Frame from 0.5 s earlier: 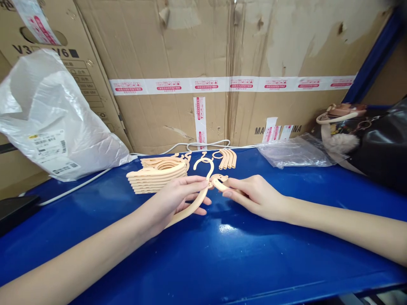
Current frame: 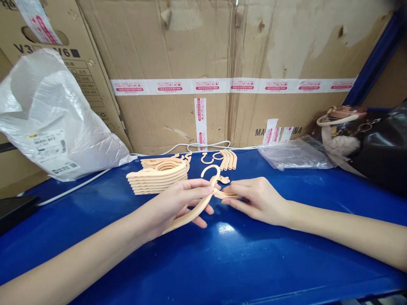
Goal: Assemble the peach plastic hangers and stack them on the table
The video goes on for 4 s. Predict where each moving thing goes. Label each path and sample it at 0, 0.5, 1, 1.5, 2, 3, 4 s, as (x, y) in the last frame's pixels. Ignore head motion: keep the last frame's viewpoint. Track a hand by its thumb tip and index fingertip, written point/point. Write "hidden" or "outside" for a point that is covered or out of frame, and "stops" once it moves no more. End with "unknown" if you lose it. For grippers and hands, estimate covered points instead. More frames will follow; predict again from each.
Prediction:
peach folding hanger: (203, 203) (206, 200) (208, 201) (217, 202) (220, 191) (246, 190) (239, 182)
peach hanger hook: (212, 171) (211, 170) (210, 169) (223, 185) (221, 173) hidden hidden
peach curved hanger arm: (226, 196) (226, 197) (223, 202) (234, 201) (229, 182) (245, 200) (224, 206)
small peach hanger clip piece: (222, 180) (222, 180) (222, 180) (222, 180) (222, 180) (218, 180) (212, 189)
left hand: (216, 189)/(217, 190) (215, 188)/(214, 190) (219, 195)/(215, 199) (221, 203)/(217, 217) (218, 203)/(225, 196) (223, 206)/(221, 182) (207, 191)/(203, 204)
right hand: (224, 202)/(229, 205) (226, 204)/(228, 206) (224, 205)/(238, 214) (227, 204)/(240, 211) (228, 191)/(232, 179) (248, 176)/(244, 178) (230, 208)/(230, 204)

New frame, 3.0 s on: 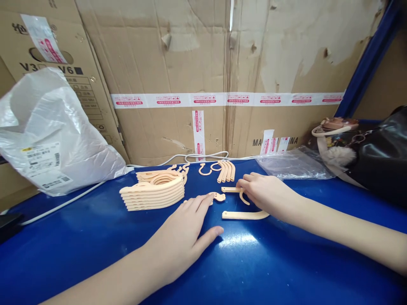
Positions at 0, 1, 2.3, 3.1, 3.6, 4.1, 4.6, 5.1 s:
peach folding hanger: (245, 206) (237, 198) (233, 204) (232, 203) (234, 200) (235, 201) (238, 210) (237, 207)
peach curved hanger arm: (245, 215) (222, 225) hidden hidden hidden hidden hidden hidden
small peach hanger clip piece: (215, 197) (208, 209) (212, 213) (210, 213) (210, 213) (209, 213) (190, 210) (220, 209)
left hand: (221, 226)/(218, 198) (203, 211)/(199, 224) (214, 223)/(200, 225) (216, 229)/(214, 219) (219, 235)/(213, 227) (211, 237)/(214, 226) (204, 254)/(211, 251) (202, 220)/(216, 221)
right hand: (247, 190)/(243, 192) (228, 229)/(228, 223) (230, 224)/(218, 223) (228, 232)/(219, 224) (232, 188)/(228, 193) (237, 187)/(227, 187) (235, 191)/(229, 189) (235, 187)/(235, 189)

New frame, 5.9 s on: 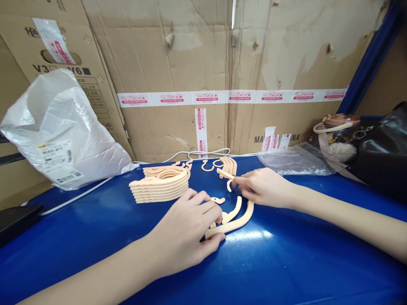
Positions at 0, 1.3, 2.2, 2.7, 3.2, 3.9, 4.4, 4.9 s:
peach folding hanger: (237, 208) (220, 247) (206, 214) (208, 211) (210, 210) (214, 198) (215, 207) (216, 202)
small peach hanger clip piece: (229, 213) (238, 176) (230, 197) (233, 199) (234, 199) (234, 193) (238, 198) (235, 195)
left hand: (221, 231)/(219, 229) (214, 222)/(206, 221) (194, 208)/(204, 208) (196, 204)/(205, 206) (202, 205)/(213, 208) (206, 197)/(210, 197) (222, 215)/(218, 211) (219, 212)/(225, 212)
right hand: (243, 188)/(239, 190) (242, 154)/(240, 159) (231, 200)/(236, 201) (228, 209)/(236, 203) (226, 208)/(234, 204) (227, 198)/(233, 198) (226, 205)/(233, 209) (225, 201)/(238, 206)

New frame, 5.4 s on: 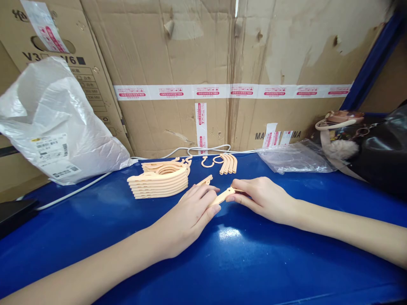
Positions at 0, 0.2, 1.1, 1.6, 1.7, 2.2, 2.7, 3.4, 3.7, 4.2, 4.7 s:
peach folding hanger: (218, 197) (219, 199) (221, 203) (221, 204) (223, 208) (216, 213) (217, 220) (219, 218) (223, 214) (218, 190) (218, 189)
small peach hanger clip piece: (237, 191) (237, 193) (242, 199) (245, 202) (247, 204) (232, 200) (240, 220) hidden hidden hidden hidden
left hand: (220, 206)/(223, 212) (221, 209)/(229, 208) (221, 212)/(233, 209) (222, 213)/(228, 216) (220, 207)/(223, 215) (207, 206)/(217, 200) (212, 205)/(218, 200) (200, 206)/(224, 198) (219, 229)/(224, 191) (219, 210)/(214, 174) (221, 212)/(217, 170)
right hand: (227, 196)/(238, 200) (227, 200)/(240, 203) (230, 208)/(238, 206) (233, 212)/(244, 211) (237, 216)/(245, 213) (250, 214)/(247, 225) (247, 236)/(224, 228) (229, 207)/(226, 195) (230, 215)/(220, 195) (232, 185)/(238, 195) (233, 182)/(236, 192)

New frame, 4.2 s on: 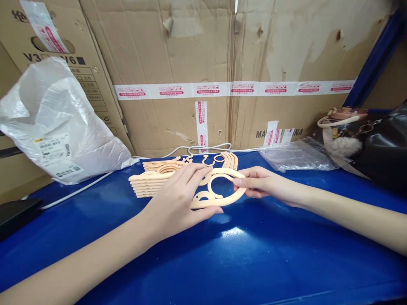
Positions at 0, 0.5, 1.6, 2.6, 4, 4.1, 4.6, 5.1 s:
peach folding hanger: (218, 188) (218, 187) (161, 164) (161, 168) stops
left hand: (219, 208)/(214, 173) (221, 210)/(217, 169) (163, 167)/(163, 150) (157, 163)/(159, 148) (150, 162)/(152, 159) (149, 162)/(151, 157) (131, 179)/(134, 174) (140, 179)/(139, 184)
right hand: (232, 183)/(239, 194) (233, 180)/(236, 191) (233, 231)/(213, 201) stops

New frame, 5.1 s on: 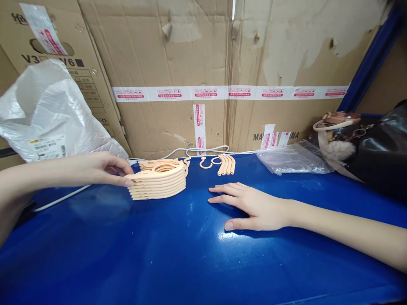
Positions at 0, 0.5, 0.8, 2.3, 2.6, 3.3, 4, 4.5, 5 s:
pair of peach hanger arms: (230, 164) (230, 164) (230, 164) (222, 223) (220, 223) (218, 228) (223, 224) stops
peach hanger hook: (205, 164) (205, 164) (205, 164) (205, 164) (205, 164) (205, 189) (232, 194) stops
left hand: (135, 182)/(134, 187) (134, 182)/(131, 184) (136, 134)/(137, 139) (214, 227)/(212, 224) (214, 225)/(207, 224) (208, 234)/(205, 229) (212, 226)/(219, 222) stops
right hand: (227, 233)/(208, 203) (227, 234)/(209, 203) (225, 219)/(210, 196) (234, 233)/(234, 219) (219, 183)/(218, 181) (214, 198)/(217, 200) (238, 207)/(244, 206) (213, 179)/(208, 174) (191, 167)/(185, 170)

